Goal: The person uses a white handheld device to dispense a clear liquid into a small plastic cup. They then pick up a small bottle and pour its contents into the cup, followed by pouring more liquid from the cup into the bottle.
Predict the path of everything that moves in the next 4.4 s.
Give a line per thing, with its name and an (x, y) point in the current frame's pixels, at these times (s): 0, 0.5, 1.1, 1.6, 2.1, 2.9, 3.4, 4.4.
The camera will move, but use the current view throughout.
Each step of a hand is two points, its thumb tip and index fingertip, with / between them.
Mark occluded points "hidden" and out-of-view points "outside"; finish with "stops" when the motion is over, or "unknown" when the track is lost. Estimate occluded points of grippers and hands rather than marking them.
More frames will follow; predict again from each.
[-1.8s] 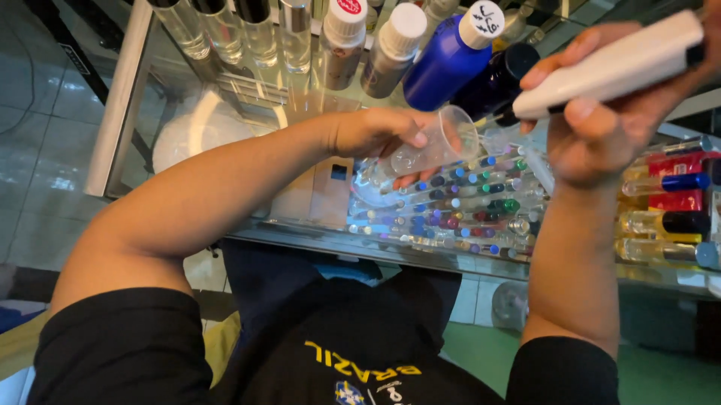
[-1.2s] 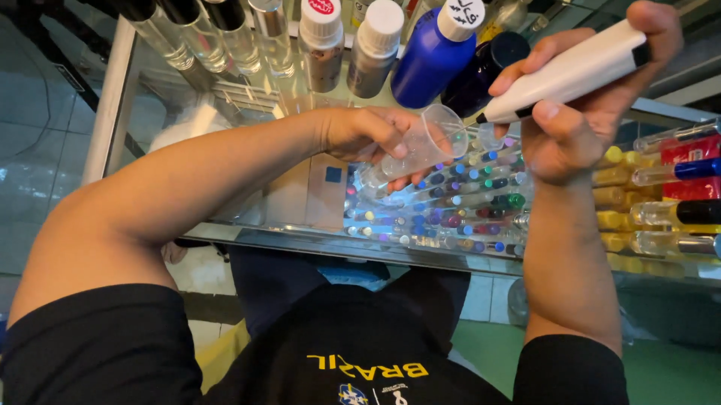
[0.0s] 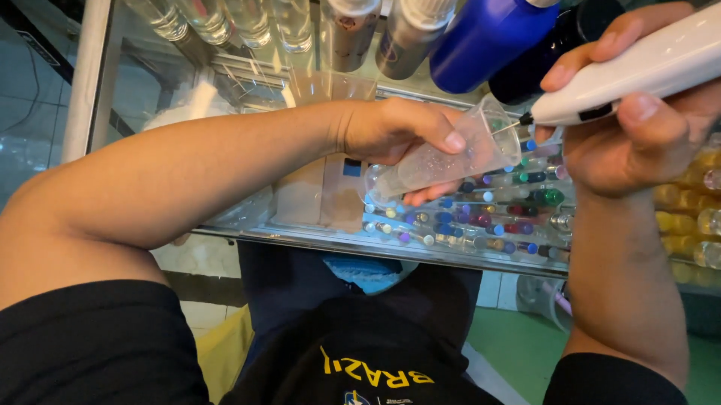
white handheld electric mixer: (636, 70) (608, 70) (588, 75) (595, 72) (610, 78) (591, 83) (583, 84) (594, 81)
clear plastic conical measuring cup: (448, 154) (441, 150) (444, 144) (454, 139) (449, 146) (449, 144) (448, 140) (446, 137)
left hand: (455, 152)/(467, 180) (474, 123)/(471, 167) (479, 115)/(472, 164) (486, 117)/(483, 153) (487, 132)/(495, 159) (482, 77)/(488, 166) (474, 60)/(480, 164) (478, 71)/(466, 167)
right hand: (631, 94)/(637, 42) (600, 97)/(614, 43) (569, 104)/(584, 54) (568, 104)/(662, 16) (622, 95)/(610, 57) (597, 101)/(581, 64) (583, 105)/(579, 61) (615, 90)/(600, 55)

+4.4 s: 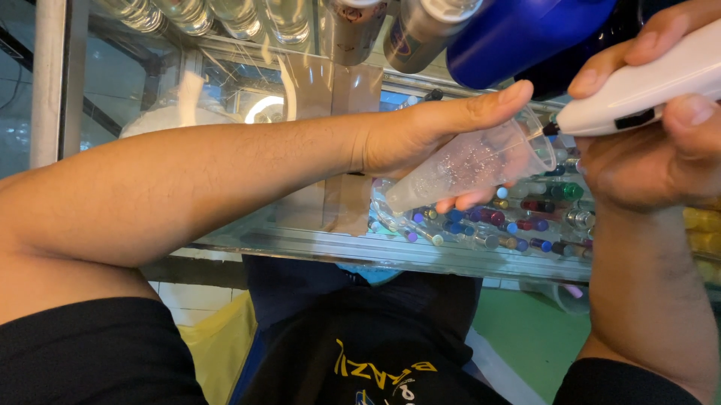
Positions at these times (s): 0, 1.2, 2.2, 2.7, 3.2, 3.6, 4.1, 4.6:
white handheld electric mixer: (653, 87) (644, 89) (632, 89) (625, 94) (642, 98) (641, 98) (624, 100) (626, 98)
left hand: (522, 89)/(493, 193) (522, 124)/(515, 182) (524, 149)/(493, 177) (522, 150)/(494, 177) (524, 145)/(490, 177) (525, 141)/(495, 177) (521, 140)/(499, 175) (522, 139)/(493, 176)
right hand: (682, 101)/(663, 53) (678, 103)/(652, 52) (653, 102)/(630, 55) (627, 122)/(613, 69) (691, 106)/(667, 59) (691, 111)/(663, 59) (644, 117)/(625, 64) (653, 120)/(633, 66)

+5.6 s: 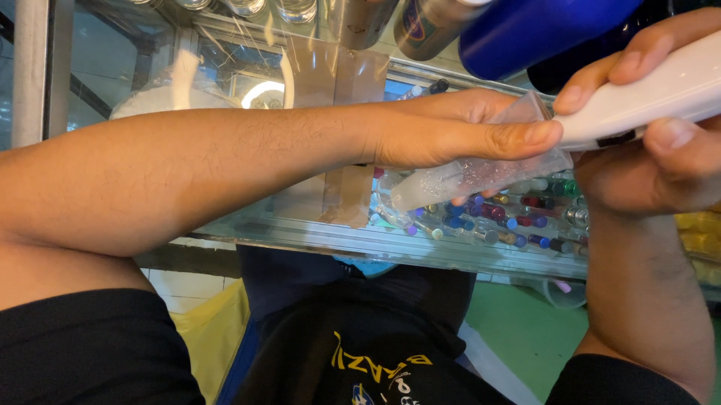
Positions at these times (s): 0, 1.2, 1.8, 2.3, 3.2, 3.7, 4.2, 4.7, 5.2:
clear plastic conical measuring cup: (482, 161) (481, 161) (482, 162) (478, 162) (469, 169) stops
left hand: (553, 130)/(505, 169) (551, 133)/(514, 173) (551, 134)/(515, 167) (549, 140)/(522, 168) (549, 135)/(514, 166) (548, 131)/(509, 163) (547, 124)/(523, 171) (547, 122)/(509, 181) (546, 119)/(509, 179)
right hand: (662, 119)/(643, 70) (693, 112)/(669, 59) (669, 113)/(651, 57) (713, 114)/(687, 57) (701, 116)/(672, 62) (674, 115)/(654, 67) (708, 113)/(679, 59) (667, 117)/(647, 69) (668, 117)/(646, 68)

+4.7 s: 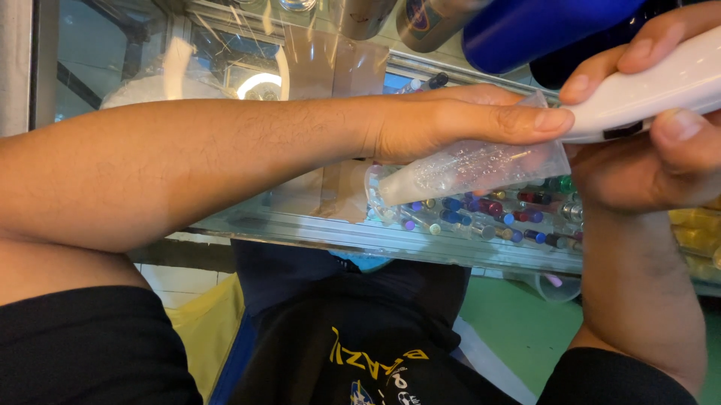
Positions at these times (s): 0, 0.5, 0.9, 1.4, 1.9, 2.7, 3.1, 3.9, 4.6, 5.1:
right hand: (674, 112)/(654, 63) (675, 112)/(653, 62) (712, 111)/(684, 51) (673, 116)/(653, 66) (668, 113)/(647, 63) (691, 115)/(667, 66) (667, 114)/(650, 63) (714, 107)/(687, 57) (675, 115)/(653, 60) (667, 115)/(649, 59)

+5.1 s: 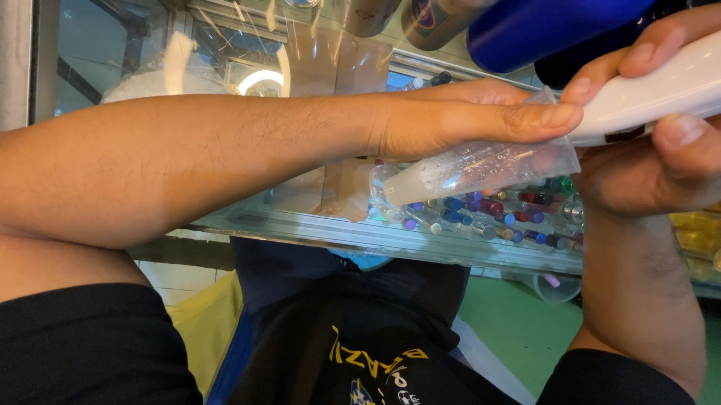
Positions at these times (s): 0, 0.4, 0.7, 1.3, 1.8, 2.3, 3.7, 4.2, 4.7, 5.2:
white handheld electric mixer: (653, 94) (658, 102) (667, 108) (667, 110) (656, 108) (672, 108) outside outside outside outside
clear plastic conical measuring cup: (482, 161) (481, 161) (479, 163) (477, 164) (478, 164) (477, 164) (486, 161) (478, 165) (480, 205) (525, 257)
left hand: (568, 109)/(528, 182) (568, 106)/(533, 176) (564, 112)/(534, 181) (565, 114)/(527, 180) (569, 112)/(531, 178) (567, 113)/(534, 178) (579, 115)/(558, 178) (567, 124)/(544, 181) (563, 185)/(540, 206) (530, 338)/(532, 230)
right hand: (675, 117)/(657, 61) (714, 117)/(687, 65) outside/(704, 62) (645, 86)/(699, 59) (718, 133)/(703, 72) (710, 141)/(712, 64) outside (719, 116)/outside outside outside

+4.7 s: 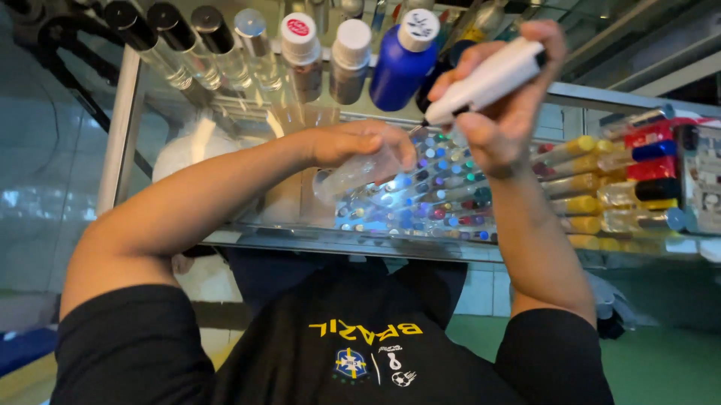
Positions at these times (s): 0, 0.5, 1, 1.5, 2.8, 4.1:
white handheld electric mixer: (484, 83) (487, 111) (521, 156) (604, 192) (502, 169) (504, 173)
clear plastic conical measuring cup: (363, 166) (376, 181) (378, 188) (354, 172) (343, 176) (324, 107)
left hand: (381, 142)/(408, 170) (382, 218)/(389, 174) (383, 222)/(394, 174) (376, 193)/(348, 155) (361, 194)/(333, 152) (352, 141)/(298, 110)
right hand: (462, 111)/(525, 39) (501, 129)/(544, 74) (526, 168)/(626, 135) (575, 207)/(677, 179) (484, 174)/(512, 159) (497, 173)/(522, 165)

